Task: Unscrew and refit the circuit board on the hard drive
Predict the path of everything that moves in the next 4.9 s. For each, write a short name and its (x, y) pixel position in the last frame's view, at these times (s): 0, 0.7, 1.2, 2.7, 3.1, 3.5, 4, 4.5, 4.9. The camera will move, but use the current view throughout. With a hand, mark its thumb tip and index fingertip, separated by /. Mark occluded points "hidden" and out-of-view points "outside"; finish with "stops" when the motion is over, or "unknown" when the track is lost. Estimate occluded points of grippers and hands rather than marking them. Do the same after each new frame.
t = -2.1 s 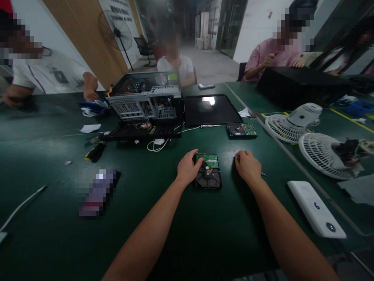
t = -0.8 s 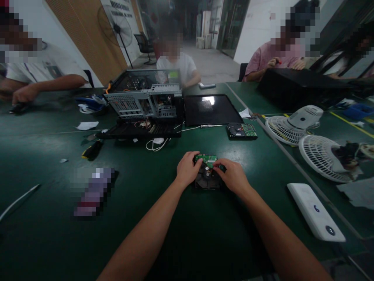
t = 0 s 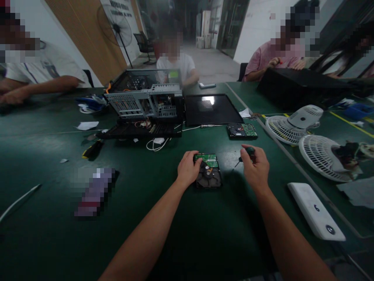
small screwdriver with dark green handle: (246, 154) (234, 160) (235, 161) (229, 155) (228, 156) (227, 156) (229, 155) (225, 151) (218, 151)
right hand: (243, 150)/(242, 146) (229, 151)/(229, 151) (235, 151)/(231, 149) (225, 159)/(235, 143) (223, 159)/(234, 143) (223, 159)/(233, 144) (224, 158)/(236, 143) (221, 154)/(226, 142) (214, 151)/(206, 146)

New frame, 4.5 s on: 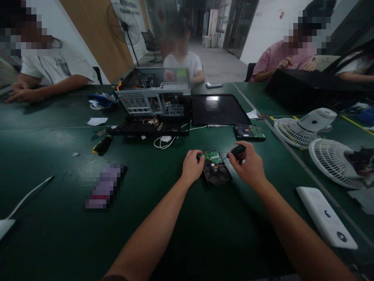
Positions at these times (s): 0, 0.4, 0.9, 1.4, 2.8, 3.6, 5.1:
right hand: (230, 154)/(236, 142) (225, 150)/(217, 146) (226, 154)/(230, 152) (222, 150)/(222, 149) (228, 153)/(224, 149) (229, 153)/(225, 148) (226, 152)/(225, 150)

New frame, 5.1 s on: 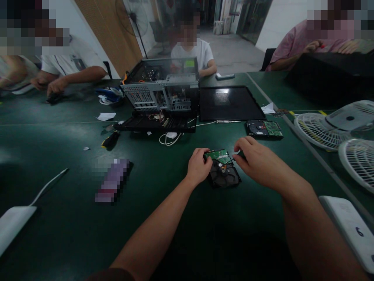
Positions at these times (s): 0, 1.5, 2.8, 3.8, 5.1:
small screwdriver with dark green handle: (238, 154) (237, 151) (231, 156) (233, 151) (234, 155)
right hand: (236, 154)/(235, 152) (230, 154)/(230, 152) (230, 146)/(224, 150) (236, 141)/(231, 142) (236, 149)/(231, 151)

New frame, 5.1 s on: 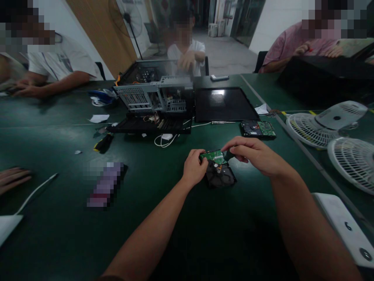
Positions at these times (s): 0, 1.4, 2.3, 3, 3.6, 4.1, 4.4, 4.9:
right hand: (230, 149)/(225, 151) (229, 153)/(228, 150) (222, 152)/(219, 152) (228, 149)/(225, 150) (228, 149)/(223, 154) (228, 147)/(224, 153) stops

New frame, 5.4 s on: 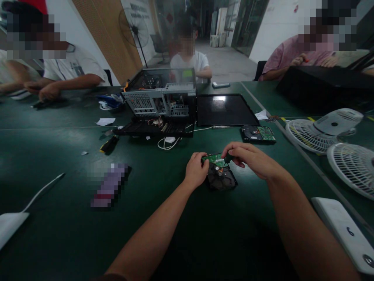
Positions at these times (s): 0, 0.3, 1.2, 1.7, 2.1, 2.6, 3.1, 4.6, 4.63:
right hand: (228, 151)/(224, 157) (226, 153)/(221, 157) (233, 149)/(231, 151) (231, 148)/(227, 153) (232, 150)/(227, 153) (230, 151)/(224, 150) (233, 152)/(229, 149) (231, 150)/(227, 150) (230, 150)/(226, 150)

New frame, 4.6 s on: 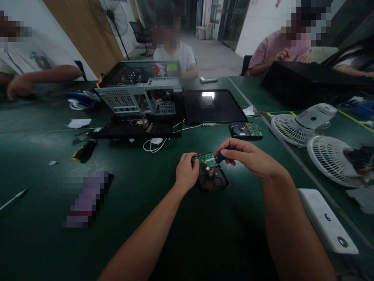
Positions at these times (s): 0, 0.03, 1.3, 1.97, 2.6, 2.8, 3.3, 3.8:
hard drive with green circuit board: (212, 172) (212, 172) (211, 172) (210, 171) (205, 168) (206, 170) (221, 170) (221, 175)
small screwdriver with dark green handle: (219, 158) (219, 159) (220, 155) (218, 152) (170, 155) (172, 154) (193, 159) (196, 162)
left hand: (196, 159)/(197, 154) (196, 159)/(197, 154) (195, 159)/(196, 154) (190, 152)/(192, 153) (179, 149)/(183, 152) (181, 151)/(179, 150) (204, 154)/(204, 160) (210, 162)/(207, 168)
right hand: (221, 151)/(217, 151) (220, 152)/(216, 151) (222, 146)/(217, 152) (224, 145)/(217, 146) (200, 174)/(211, 154) (199, 185)/(213, 161) (216, 182)/(235, 160) (231, 176)/(237, 163)

